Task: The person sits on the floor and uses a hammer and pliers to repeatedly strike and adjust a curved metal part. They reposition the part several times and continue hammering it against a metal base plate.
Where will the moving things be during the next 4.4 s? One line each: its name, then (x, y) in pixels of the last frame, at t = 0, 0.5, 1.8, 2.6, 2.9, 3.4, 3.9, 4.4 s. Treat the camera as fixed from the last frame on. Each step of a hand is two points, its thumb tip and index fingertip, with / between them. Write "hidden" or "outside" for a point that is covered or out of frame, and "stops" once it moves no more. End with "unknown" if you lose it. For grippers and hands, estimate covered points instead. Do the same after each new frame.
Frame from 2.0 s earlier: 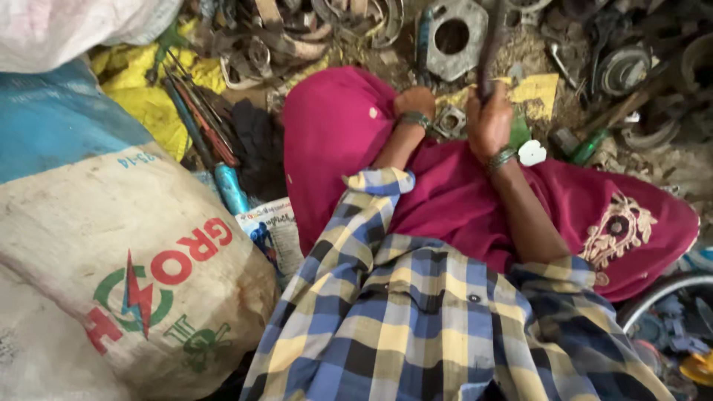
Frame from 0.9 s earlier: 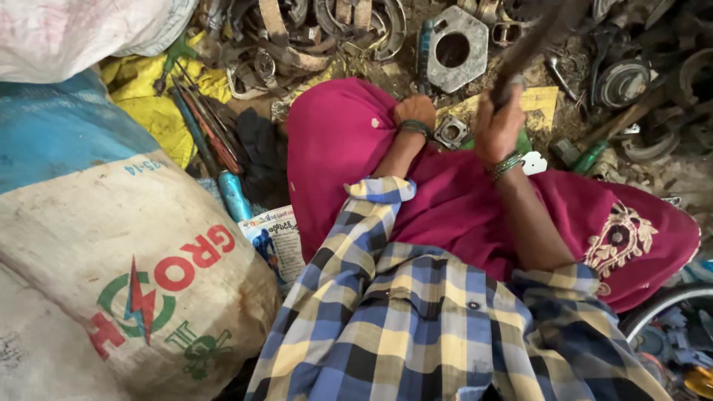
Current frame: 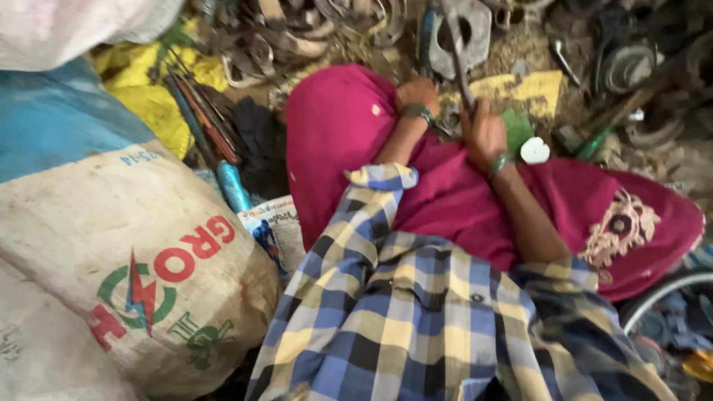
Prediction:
long curved dark metal blade: (457, 50) (452, 45) (613, 28) (519, 58) (572, 67) stops
teal and black handle-shaped part: (426, 45) (425, 42) (425, 40) (469, 47) (488, 70) (492, 69) (486, 73) (507, 89)
left hand: (429, 78)/(429, 87) (433, 76)/(428, 83) (428, 75)/(425, 80) (474, 85)/(461, 85) (486, 116)/(471, 118) (500, 104)/(512, 76) (479, 71)/(476, 63) (512, 111)/(519, 76)
right hand: (461, 103)/(478, 94) (465, 107)/(480, 101) (496, 73)/(505, 65) (482, 106)/(491, 100) (495, 112)/(485, 97) (498, 119)/(495, 97) (491, 135)/(486, 120) (505, 126)/(496, 116)

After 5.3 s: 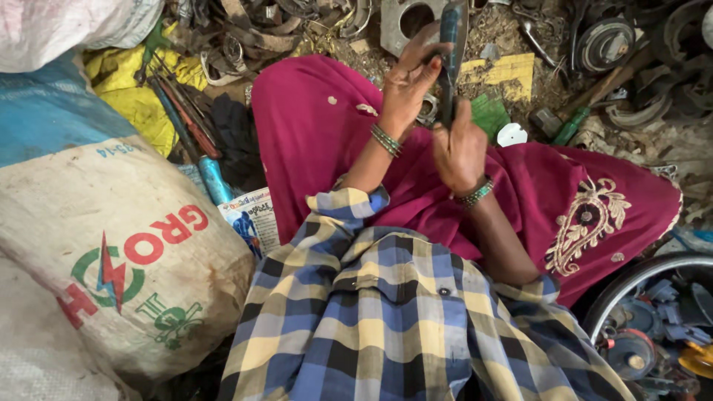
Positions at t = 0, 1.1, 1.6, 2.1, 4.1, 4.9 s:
teal and black handle-shaped part: (450, 56) (453, 71) (446, 95) (451, 76) (433, 69) (426, 51)
left hand: (439, 65)/(445, 47) (464, 111)/(462, 112) (466, 128)/(455, 128) (466, 113)/(457, 94) (450, 1)/(435, 26) (445, 74)/(439, 36)
right hand: (440, 122)/(452, 104) (468, 105)/(481, 100) (461, 109)/(469, 99) (465, 112)/(476, 99) (427, 100)/(422, 110) (440, 51)/(423, 48)

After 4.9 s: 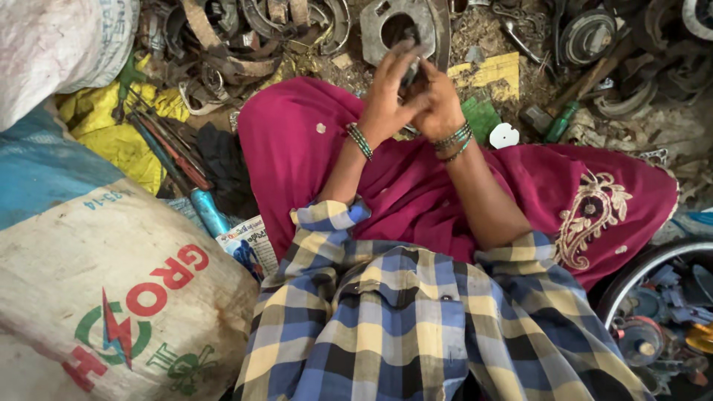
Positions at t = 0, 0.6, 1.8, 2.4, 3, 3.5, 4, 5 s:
long curved dark metal blade: (443, 33) (442, 47) (541, 24) (604, 50) (482, 45) (624, 53) (646, 56) (658, 1)
teal and black handle-shaped part: (410, 61) (397, 52) (416, 50) (419, 46) stops
left hand: (432, 85)/(423, 47) (400, 54)/(389, 35) (406, 54)/(397, 50) (419, 45)/(406, 38) (425, 52)/(410, 42) (419, 47)/(406, 40) (423, 49)/(409, 41) (422, 54)/(405, 43)
right hand: (424, 58)/(406, 57) (427, 118)/(447, 102) (462, 89)/(477, 83) (486, 72)/(505, 62) (469, 87)/(486, 69) (496, 65)/(517, 53) (536, 58)/(554, 44) (608, 10)/outside

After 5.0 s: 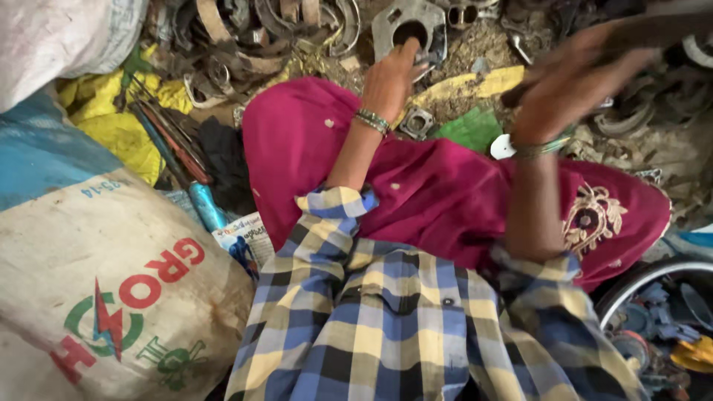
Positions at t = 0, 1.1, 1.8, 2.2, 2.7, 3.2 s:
long curved dark metal blade: (666, 28) (555, 26) outside (479, 36) (583, 42) (680, 9)
left hand: (430, 62)/(414, 50) (422, 49)/(426, 34) (425, 49)/(427, 32) (434, 42)/(435, 18) (435, 42)/(426, 35) (438, 51)/(422, 40)
right hand: (616, 33)/(640, 3) (516, 49)/(545, 32) (595, 10)/outside (461, 82)/(483, 62) (527, 31)/(576, 3) outside

